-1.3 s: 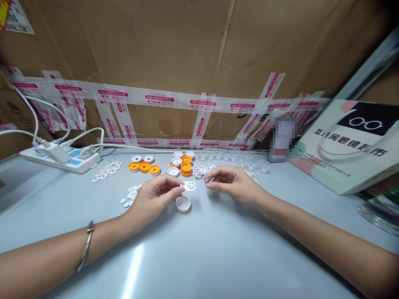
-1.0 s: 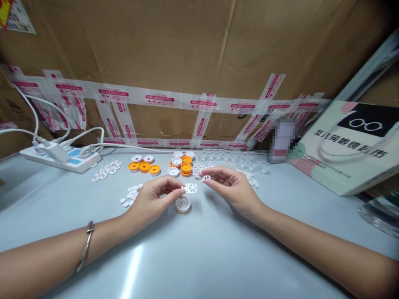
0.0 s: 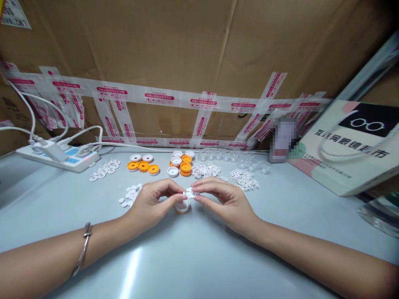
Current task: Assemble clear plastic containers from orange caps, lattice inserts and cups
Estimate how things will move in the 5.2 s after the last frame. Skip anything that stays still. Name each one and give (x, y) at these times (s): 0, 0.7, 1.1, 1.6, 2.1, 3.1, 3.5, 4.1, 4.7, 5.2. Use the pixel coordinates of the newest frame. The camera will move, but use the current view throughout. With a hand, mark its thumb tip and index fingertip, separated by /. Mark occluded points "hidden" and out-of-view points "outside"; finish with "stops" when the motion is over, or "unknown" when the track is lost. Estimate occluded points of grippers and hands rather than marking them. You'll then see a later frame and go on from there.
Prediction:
orange cap with white inner rim: (182, 206) (182, 206) (182, 206) (182, 206) (182, 206) (185, 200) (185, 200) (185, 200) (183, 197) (183, 197)
small white lattice cover: (193, 192) (191, 196) (190, 197) (190, 197) (190, 196) (188, 194) stops
left hand: (185, 195)/(185, 199) (185, 198)/(185, 202) (184, 197)/(185, 204) (185, 199)/(185, 205) (185, 197)/(184, 202) (189, 208)/(189, 195) (190, 208)/(190, 195) (190, 207)/(191, 195) (184, 204)/(186, 192) (183, 206)/(186, 190)
right hand: (196, 199)/(191, 194) (205, 209)/(189, 202) (205, 212)/(188, 203) (206, 212)/(190, 204) (206, 208)/(191, 201) (193, 196)/(184, 191) (191, 196)/(182, 192) (190, 199)/(182, 195) (226, 156)/(223, 162) (238, 189)/(238, 183)

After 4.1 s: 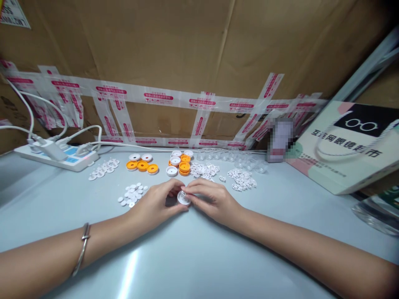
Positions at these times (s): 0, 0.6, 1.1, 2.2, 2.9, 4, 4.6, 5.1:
orange cap with white inner rim: (184, 199) (182, 196) (182, 195) (182, 197) (182, 197) (190, 199) stops
white lattice insert with stem: (184, 195) (182, 194) (183, 194) (182, 193) (182, 193) (192, 193) stops
small white lattice cover: (185, 194) (183, 193) (183, 193) (183, 192) (183, 192) (192, 191) stops
clear plastic cup: hidden hidden hidden hidden (262, 162) (208, 175) (196, 192) (194, 193)
left hand: (188, 206)/(189, 194) (182, 203)/(185, 191) (182, 204)/(185, 189) (167, 176)/(172, 174) (183, 211)/(180, 195) (196, 209)/(194, 202) (196, 211)/(193, 206) (194, 211)/(192, 205)
right hand: (189, 197)/(180, 194) (224, 156)/(222, 161) (236, 188)/(236, 182) (232, 178)/(232, 178) (256, 166)/(257, 157) (215, 176)/(212, 165) (201, 191)/(193, 181) (196, 196)/(188, 190)

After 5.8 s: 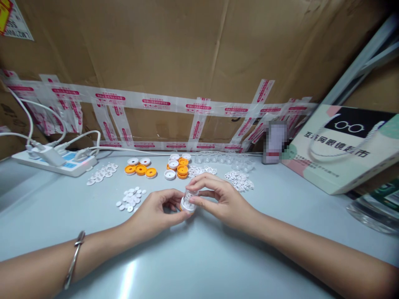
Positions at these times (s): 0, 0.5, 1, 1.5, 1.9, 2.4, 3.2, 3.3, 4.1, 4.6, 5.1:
orange cap with white inner rim: (188, 205) (187, 204) (186, 203) (185, 202) (185, 202) (184, 202) (184, 196) (184, 196) (226, 157) (285, 170) (286, 170)
white lattice insert with stem: (190, 199) (188, 197) (187, 196) (186, 196) (186, 196) (185, 195) (183, 186) (183, 185) (229, 152) (289, 165) (289, 166)
small white lattice cover: (190, 197) (189, 195) (187, 195) (187, 194) (187, 194) (186, 193) (184, 184) (184, 183) (230, 151) hidden hidden
clear plastic cup: (190, 195) (189, 193) (186, 193) (186, 192) (187, 192) (185, 192) (182, 182) (183, 181) (230, 150) (290, 164) (290, 164)
left hand: (192, 211)/(191, 206) (193, 211)/(189, 206) (192, 208)/(190, 207) (192, 209)/(187, 206) (192, 209)/(188, 207) (191, 205)/(186, 206) (189, 196)/(188, 196) (189, 198)/(188, 198) (186, 200)/(188, 197) (189, 203)/(190, 200) (189, 203)/(191, 201)
right hand: (191, 201)/(189, 196) (187, 198)/(191, 193) (188, 194)/(194, 191) (188, 195)/(193, 187) (183, 197)/(185, 193) (187, 193)/(183, 192) (184, 209)/(184, 186) (182, 208)/(184, 189) (224, 161)/(227, 155) (280, 170)/(288, 170) unknown

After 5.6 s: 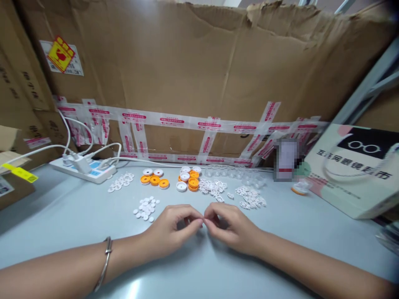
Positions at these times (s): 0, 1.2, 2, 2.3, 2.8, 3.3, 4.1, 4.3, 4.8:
round white cap: (148, 172) (148, 172) (148, 172) (150, 170) (153, 167) (188, 217) (193, 217) (194, 213) (194, 213)
left hand: (201, 219)/(205, 224) (130, 177)/(130, 181) (177, 193)/(178, 199) (155, 169)/(151, 164) (160, 170)/(157, 167) (188, 227)/(193, 217) (194, 227)/(197, 214) (195, 222)/(198, 210) (194, 222)/(195, 209)
right hand: (208, 221)/(209, 225) (204, 223)/(207, 229) (204, 222)/(206, 229) (204, 222)/(206, 228) (204, 222)/(206, 227) (204, 221)/(205, 227) (204, 221)/(204, 226) (204, 219)/(204, 219) (200, 222)/(196, 211)

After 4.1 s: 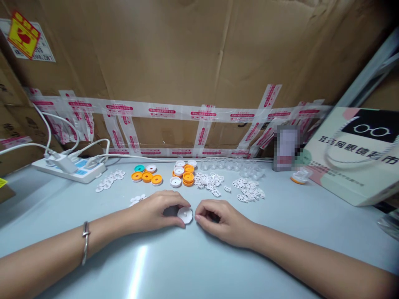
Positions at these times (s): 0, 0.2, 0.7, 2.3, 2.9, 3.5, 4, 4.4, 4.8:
right hand: (197, 219)/(198, 224) (197, 217)/(197, 216) (193, 221)/(189, 208) (192, 223)/(188, 211) (192, 224)/(188, 210) (192, 222)/(188, 211) (193, 222)/(188, 212) (193, 222)/(188, 211) (192, 221)/(186, 203)

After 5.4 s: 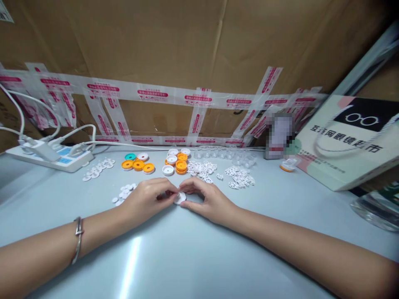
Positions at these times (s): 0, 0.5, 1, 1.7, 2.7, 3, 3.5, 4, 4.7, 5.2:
round white cap: (180, 198) (181, 196) (180, 194) (180, 189) (180, 191) stops
small white plastic disc: (177, 197) (179, 194) (174, 186) (177, 187) (179, 189) stops
left hand: (176, 194)/(178, 198) (176, 194)/(179, 197) (171, 187)/(176, 190) (166, 202)/(181, 187) (167, 202)/(183, 190) (167, 203)/(183, 190) (167, 203)/(184, 191) (168, 205)/(183, 195) (135, 174)/(135, 181) (120, 184)/(125, 189)
right hand: (181, 205)/(179, 190) (182, 204)/(180, 191) (183, 202)/(182, 190) (182, 195)/(179, 188) stops

